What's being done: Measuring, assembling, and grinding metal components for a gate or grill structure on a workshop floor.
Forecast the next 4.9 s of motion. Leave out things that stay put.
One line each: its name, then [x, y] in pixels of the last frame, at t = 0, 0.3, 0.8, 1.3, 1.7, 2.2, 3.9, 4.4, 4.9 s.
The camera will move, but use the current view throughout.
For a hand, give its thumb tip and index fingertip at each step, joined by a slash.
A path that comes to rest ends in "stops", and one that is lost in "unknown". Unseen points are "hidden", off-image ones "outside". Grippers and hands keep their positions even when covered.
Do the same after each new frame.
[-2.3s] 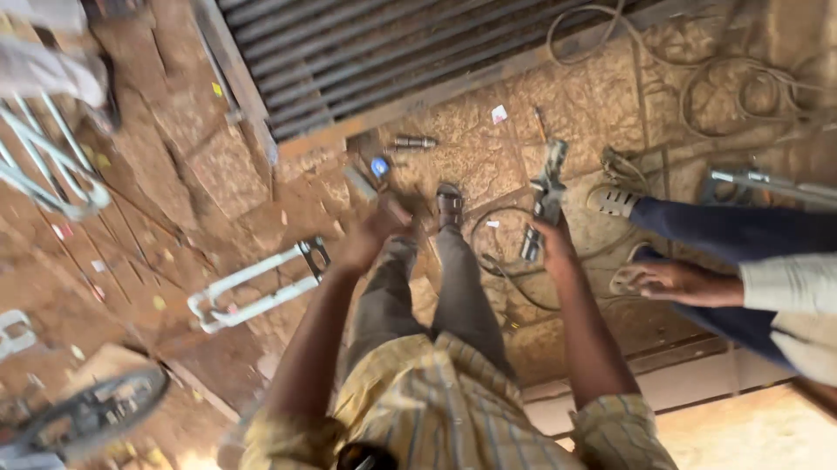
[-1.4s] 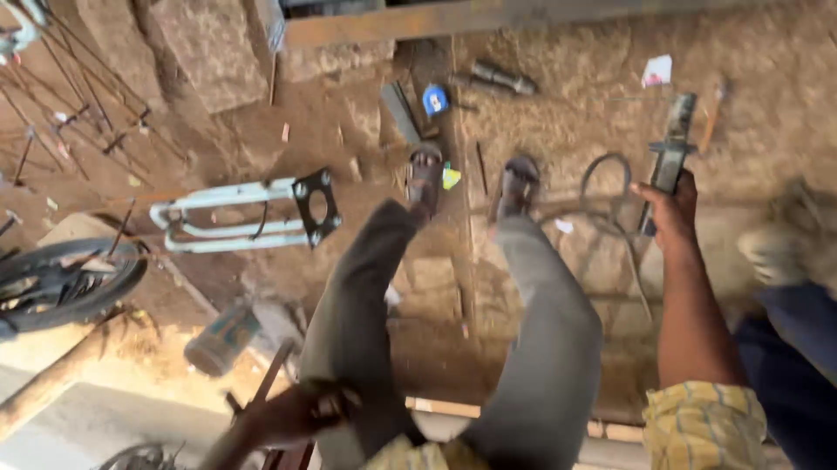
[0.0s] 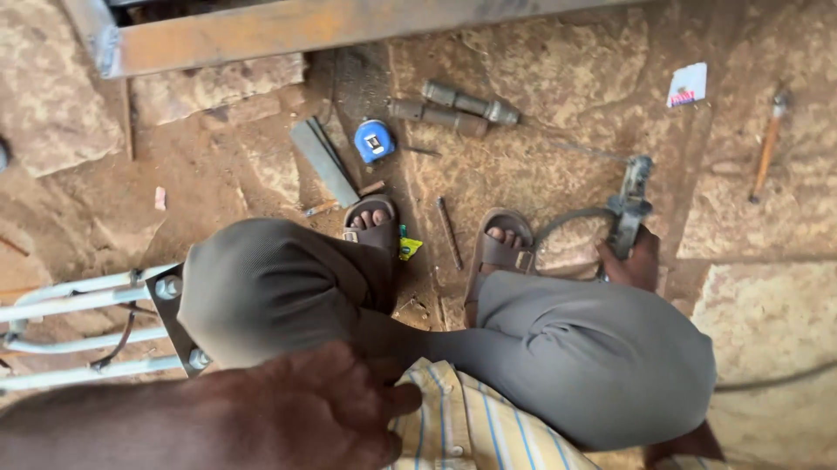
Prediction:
welding electrode holder: [629, 209] [636, 255] stops
dark safety glasses: hidden hidden [533, 207] [629, 194] [576, 86] [549, 152] hidden hidden hidden
flat grey metal plate: [323, 163] [323, 163] [323, 163] [323, 163] [323, 163] [323, 163] [323, 163] [345, 192] [383, 159]
barrel hinge socket half: [442, 93] [442, 93] [442, 93] [442, 93] [442, 93] [442, 93] [442, 93] [453, 105] [456, 106]
left hand: [354, 460]/[376, 440] outside [448, 248]/[448, 230] [528, 158]/[547, 155] [546, 146]/[568, 42] [512, 117]/[498, 103] [337, 223]/[351, 192] [341, 182]/[355, 172] [367, 133]/[375, 119]
right hand: [600, 246]/[625, 228] [667, 217]/[672, 219] [602, 177]/[564, 171] [575, 157]/[579, 130] [575, 143]/[589, 132] [634, 188]/[608, 171] unknown

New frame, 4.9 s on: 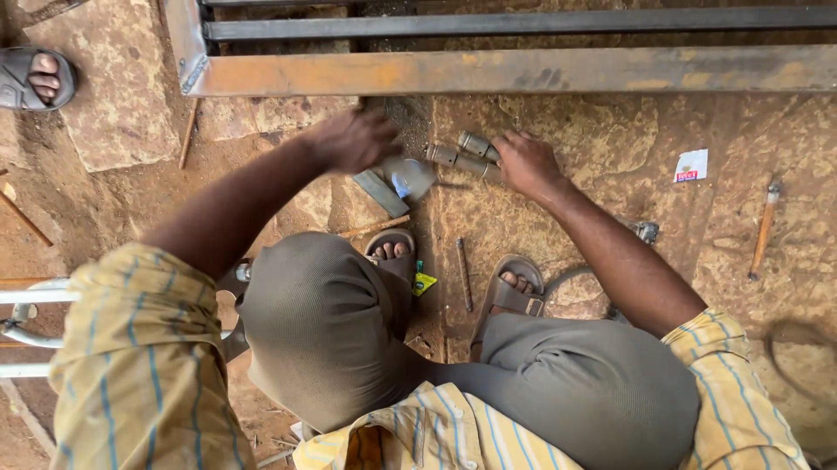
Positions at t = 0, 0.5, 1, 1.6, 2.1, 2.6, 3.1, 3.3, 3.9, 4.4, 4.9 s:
flat grey metal plate: [403, 172] [519, 61] [458, 61] stops
barrel hinge pin half: [496, 154] [559, 145] [585, 90] [556, 37] [539, 49] [546, 49] [534, 65] [533, 61] [541, 57] [556, 38] [559, 21]
barrel hinge socket half: [472, 142] [530, 134] [535, 54] [489, 30] [478, 44] [482, 48] [478, 66] [475, 61] [492, 35] [512, 8] outside
left hand: [391, 152]/[399, 142] [497, 90]/[500, 55] [499, 91]/[524, 8] [482, 7]/[485, 13] [476, 62]/[474, 32] [479, 65]/[481, 31] [465, 83]/[473, 48] [470, 72]/[470, 45] [491, 49]/[495, 26] outside outside
right hand: [503, 163]/[497, 139] [559, 163]/[554, 149] [575, 88]/[563, 66] [580, 61]/[576, 29] [560, 57]/[556, 37] [562, 68]/[563, 44] [545, 84]/[550, 60] [545, 75]/[550, 55] [532, 80]/[535, 47] [548, 55]/[553, 21] [557, 31]/[553, 2]

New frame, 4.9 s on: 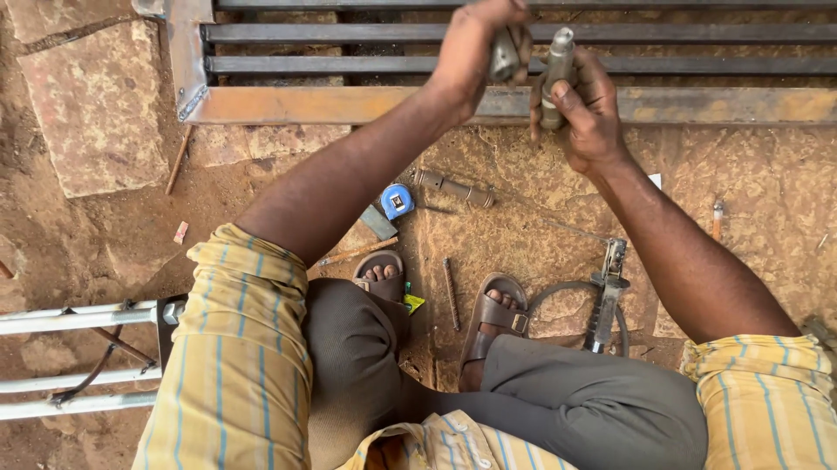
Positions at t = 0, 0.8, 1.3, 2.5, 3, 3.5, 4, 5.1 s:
barrel hinge pin half: [557, 76] [562, 48] [551, 16] [550, 70] [554, 28] [596, 38] [616, 44] [606, 29]
barrel hinge socket half: [504, 56] [510, 90] [581, 67] [591, 70] [692, 14] [676, 39] [687, 32] [669, 12]
left hand: outside/[524, 22] [558, 30]/[561, 15] [556, 33]/[554, 17] [551, 82]/[542, 57] [552, 55]/[552, 9] [593, 72]/[603, 12] [611, 86]/[626, 22] [611, 58]/[614, 10]
right hand: [553, 84]/[547, 60] [545, 73]/[575, 36] [567, 82]/[578, 50] [585, 60]/[592, 35] outside outside/[676, 15] outside/[697, 24] outside

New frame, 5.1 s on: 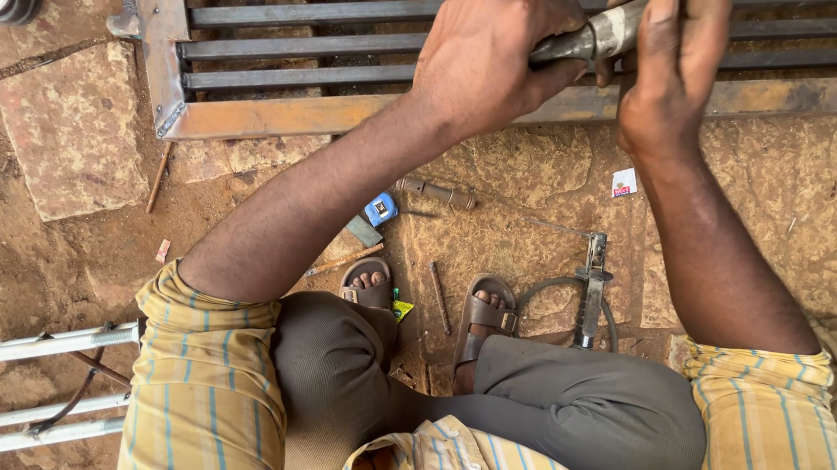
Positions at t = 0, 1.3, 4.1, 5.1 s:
barrel hinge pin half: [562, 47] [582, 36] [574, 78] [606, 43]
barrel hinge socket half: [620, 29] outside hidden [550, 43]
left hand: [570, 73]/[568, 29] outside unknown
right hand: [667, 3]/outside [596, 63]/[595, 24] [588, 63]/[586, 75] [611, 49]/[618, 30]

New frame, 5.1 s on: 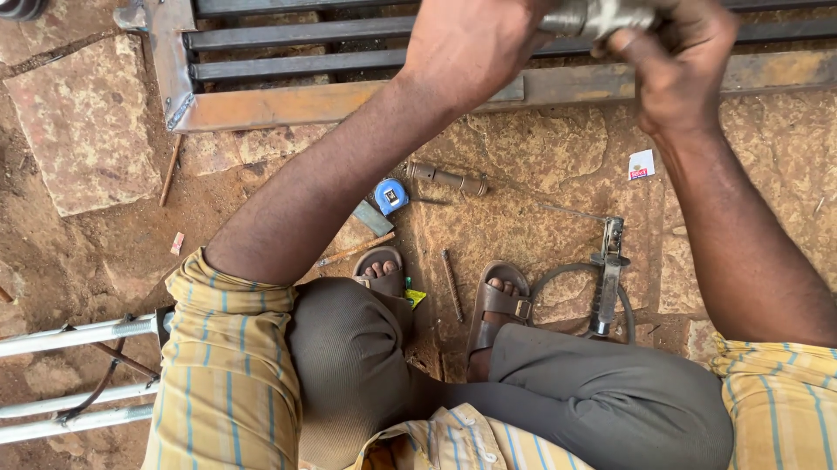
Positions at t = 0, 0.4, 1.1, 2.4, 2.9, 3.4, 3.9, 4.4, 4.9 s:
barrel hinge pin half: [615, 17] [573, 57] [582, 43] hidden outside outside outside outside hidden
barrel hinge socket half: [556, 20] [540, 21] [505, 24] hidden hidden hidden hidden hidden hidden
left hand: [550, 23]/[524, 0] [541, 25]/outside [570, 35]/[583, 5] unknown
right hand: [621, 22]/[628, 1] [580, 58]/[566, 39] [565, 69]/[568, 45] outside/[780, 385] outside outside outside outside unknown

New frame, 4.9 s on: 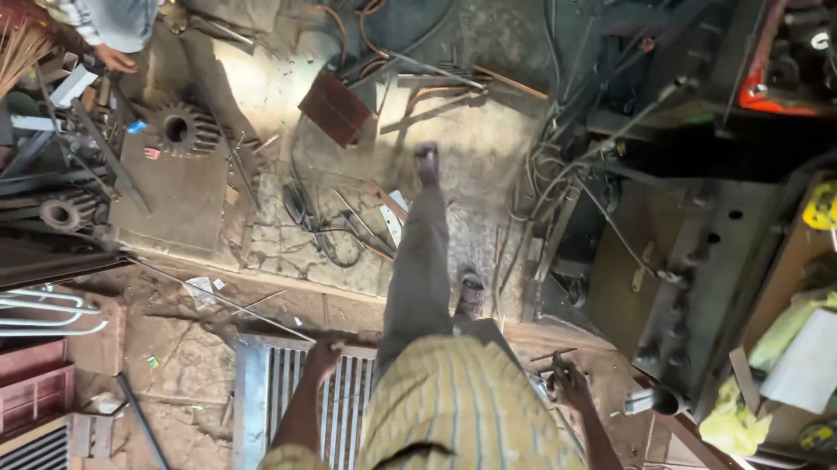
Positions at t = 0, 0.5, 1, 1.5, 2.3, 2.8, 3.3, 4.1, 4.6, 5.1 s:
barrel hinge pin half: [560, 371] [549, 251] [583, 352] outside outside outside outside outside outside outside
left hand: [344, 342]/[338, 341] [383, 162]/[372, 166] [572, 371]/[587, 353] outside outside outside outside outside outside outside
right hand: [554, 368]/[553, 362] [544, 251]/[545, 247] [574, 354]/[581, 343] outside outside outside outside outside outside outside

